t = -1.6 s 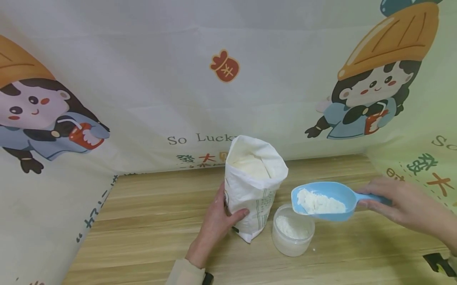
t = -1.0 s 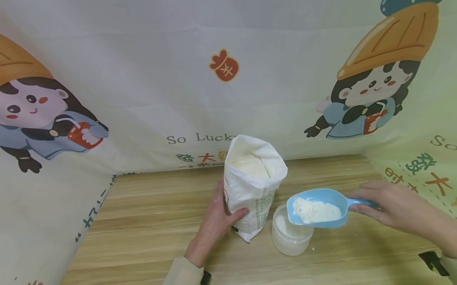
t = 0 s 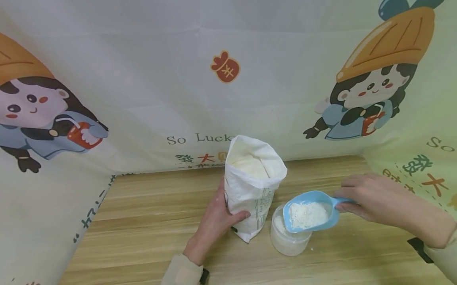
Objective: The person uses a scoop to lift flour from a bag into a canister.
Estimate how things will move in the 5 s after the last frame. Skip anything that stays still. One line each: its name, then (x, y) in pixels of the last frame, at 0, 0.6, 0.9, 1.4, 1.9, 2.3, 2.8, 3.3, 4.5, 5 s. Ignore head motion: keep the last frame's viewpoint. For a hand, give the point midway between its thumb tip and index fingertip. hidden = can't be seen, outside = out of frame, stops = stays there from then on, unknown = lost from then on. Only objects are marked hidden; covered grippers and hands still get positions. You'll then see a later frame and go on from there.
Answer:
light blue plastic scoop: (316, 211) (314, 212) (312, 212) (309, 211) (308, 209) (309, 207) (313, 208) (328, 199) (276, 159) (268, 162)
right hand: (322, 204) (320, 202) (316, 201) (312, 201) (314, 196) (317, 195) (322, 199) (341, 195) (291, 157) (279, 154)

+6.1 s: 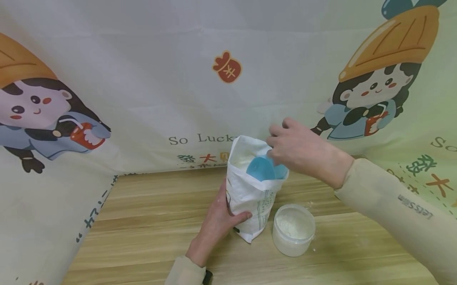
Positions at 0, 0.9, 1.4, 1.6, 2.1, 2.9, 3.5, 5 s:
right hand: (272, 157) (263, 168) (266, 169) (265, 169) (263, 169) (263, 170) (268, 164) (278, 162)

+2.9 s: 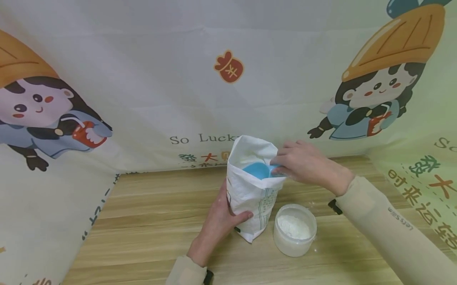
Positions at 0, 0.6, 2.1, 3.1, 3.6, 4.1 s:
light blue plastic scoop: (261, 170) (264, 167) (266, 161) (276, 154) (289, 154) (310, 159)
right hand: (265, 170) (270, 164) (279, 161) (290, 156) (303, 157) (322, 161)

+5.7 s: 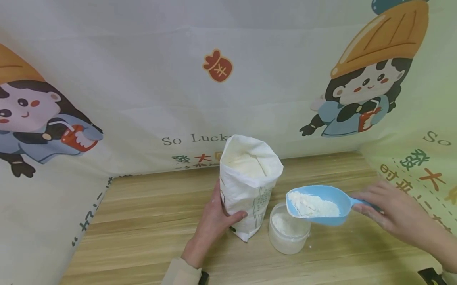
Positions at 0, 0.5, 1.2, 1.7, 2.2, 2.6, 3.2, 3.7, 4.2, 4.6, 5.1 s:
light blue plastic scoop: (326, 204) (324, 207) (324, 208) (322, 209) (319, 210) (317, 210) (315, 209) (312, 209) (309, 208) (307, 206) (305, 206)
right hand: (335, 199) (334, 202) (333, 200) (332, 200) (327, 199) (324, 198) (319, 198) (319, 192) (318, 191) (315, 190) (313, 191)

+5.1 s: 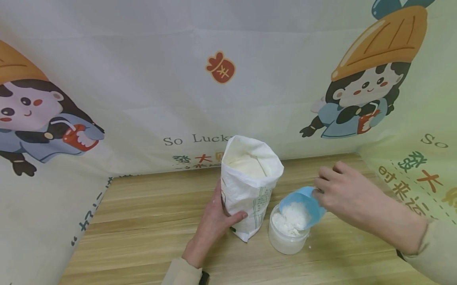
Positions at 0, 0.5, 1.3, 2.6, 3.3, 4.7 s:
light blue plastic scoop: (305, 206) (306, 201) (310, 202) (323, 197) (323, 194) (315, 201)
right hand: (313, 192) (315, 189) (321, 191) (330, 198) (326, 200) (314, 210)

